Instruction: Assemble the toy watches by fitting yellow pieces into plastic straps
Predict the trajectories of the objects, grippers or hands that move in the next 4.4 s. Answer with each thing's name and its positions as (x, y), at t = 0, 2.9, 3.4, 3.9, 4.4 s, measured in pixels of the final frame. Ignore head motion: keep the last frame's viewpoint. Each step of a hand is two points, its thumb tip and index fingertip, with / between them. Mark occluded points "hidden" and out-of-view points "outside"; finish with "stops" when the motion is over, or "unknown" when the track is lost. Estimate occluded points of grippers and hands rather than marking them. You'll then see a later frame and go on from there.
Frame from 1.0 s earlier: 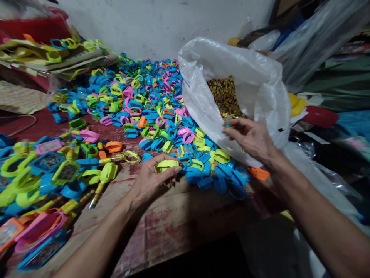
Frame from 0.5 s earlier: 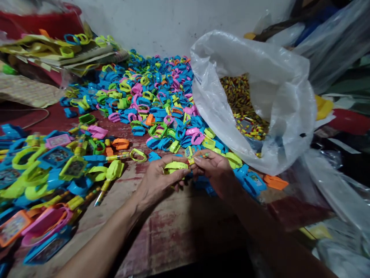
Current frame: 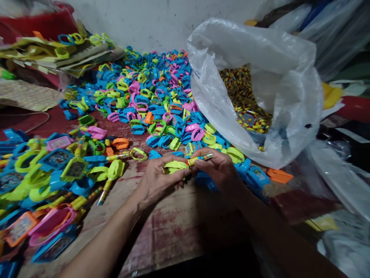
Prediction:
lime-yellow toy watch: hidden hidden (176, 171) (180, 176) (181, 180)
small yellow cylindrical piece: hidden (262, 103) (192, 159) (189, 168) (193, 172)
right hand: (195, 160)/(191, 159) (247, 120)/(244, 107) (191, 161)/(182, 158) (189, 172)/(184, 172) (194, 175)/(185, 174)

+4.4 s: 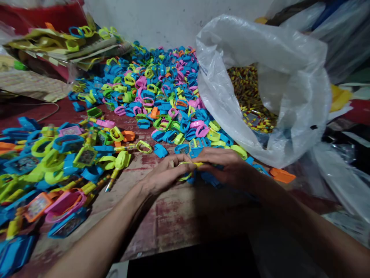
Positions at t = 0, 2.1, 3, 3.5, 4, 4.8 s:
blue toy watch: (160, 151) (174, 146) (172, 151) (185, 156) (178, 156) (180, 158)
small yellow cylindrical piece: hidden hidden (193, 143) (200, 154) (199, 156) (199, 158)
left hand: (197, 163)/(192, 170) (182, 146)/(181, 141) (190, 152)/(186, 150) (202, 161)/(194, 156) (199, 161)/(192, 157) (196, 165)/(190, 160)
right hand: (199, 167)/(190, 166) (242, 124)/(246, 122) (194, 150)/(188, 148) (197, 153)/(194, 153) (196, 157)/(193, 159) (197, 160)/(193, 158)

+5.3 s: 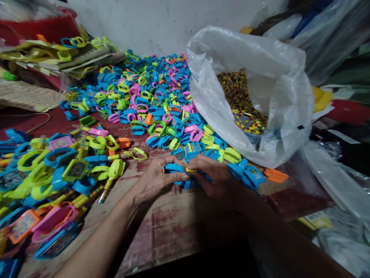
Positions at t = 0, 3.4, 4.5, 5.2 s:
pink toy watch: hidden (160, 161) (154, 154) (154, 154)
small yellow piece with red end: hidden (183, 164) (178, 204) (185, 204)
left hand: (194, 176)/(184, 172) (156, 162)/(160, 155) (161, 134)/(160, 137) (185, 170)/(190, 164)
right hand: (192, 173)/(186, 174) (183, 163)/(174, 151) (179, 184)/(170, 185) (192, 166)/(191, 160)

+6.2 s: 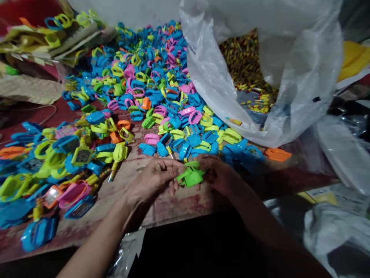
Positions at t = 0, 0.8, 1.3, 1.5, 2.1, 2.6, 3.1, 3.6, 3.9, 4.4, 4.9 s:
bright green toy watch: (191, 175) (181, 189) (182, 191) (181, 191) (184, 184) (185, 185) (179, 179) (178, 173) (176, 175) (148, 146) (173, 174)
small yellow cylindrical piece: hidden hidden hidden hidden hidden (203, 175) (199, 171) (195, 167) (193, 169) (208, 157) (195, 179)
left hand: (187, 168)/(187, 173) (178, 180)/(179, 188) (177, 182)/(175, 192) (181, 181)/(179, 191) (182, 181)/(181, 185) (183, 183)/(184, 184) (184, 184)/(183, 184) (183, 181)/(180, 177) (184, 181)/(180, 179) (149, 152)/(147, 152) (172, 168)/(171, 165)
right hand: (198, 161)/(201, 168) (192, 182)/(201, 185) (187, 185)/(200, 187) (184, 183)/(194, 186) (190, 180)/(191, 183) (191, 182)/(196, 190) (189, 178)/(192, 184) (186, 171)/(191, 178) (187, 175)/(190, 181) (191, 153)/(186, 158) (173, 183)/(173, 171)

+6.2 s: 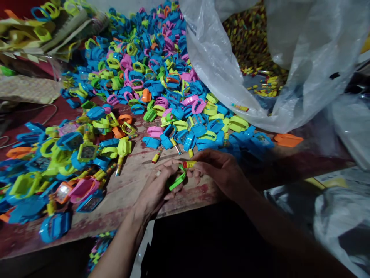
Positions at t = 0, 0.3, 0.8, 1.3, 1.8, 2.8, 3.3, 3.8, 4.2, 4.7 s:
bright green toy watch: (178, 178) (175, 179) (176, 175) (177, 179) (96, 120) hidden hidden hidden hidden hidden
small yellow cylindrical piece: (188, 164) (190, 168) (192, 168) (190, 177) hidden hidden hidden hidden hidden hidden
small yellow piece with red end: (176, 172) (176, 172) (176, 172) (176, 172) (176, 172) (187, 152) (179, 156) (192, 159) (203, 161) (199, 161)
blue toy watch: hidden hidden hidden hidden hidden (164, 141) (165, 148) (171, 151) (171, 151) (183, 170)
left hand: (180, 164)/(183, 167) (182, 173)/(187, 170) (190, 175)/(190, 168) (192, 184)/(190, 177) (74, 122)/(95, 130) (166, 144)/(163, 138) (174, 148)/(171, 144) (174, 146)/(177, 141) (180, 144)/(180, 143) (185, 165)/(192, 163)
right hand: (193, 164)/(192, 163) (195, 168)/(191, 168) (197, 168)/(190, 170) (197, 175)/(184, 178) (187, 168)/(182, 166) (182, 152)/(178, 145) (172, 154)/(167, 138) unknown

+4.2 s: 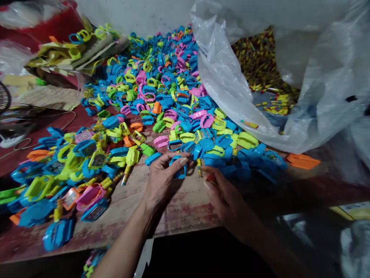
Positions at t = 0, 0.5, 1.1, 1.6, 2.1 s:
small yellow piece with red end: (210, 179) (207, 179) (206, 181) (209, 199) (197, 192)
blue toy watch: (179, 166) (189, 186) (192, 187) (197, 202) (178, 193)
left hand: (188, 160)/(187, 158) (192, 182)/(199, 180) (196, 185)/(205, 188) (199, 197)/(204, 201) (181, 191)/(182, 194)
right hand: (204, 181)/(196, 171) (206, 182)/(198, 179) (207, 179)/(203, 180) (210, 191)/(204, 197) (207, 197)/(200, 180)

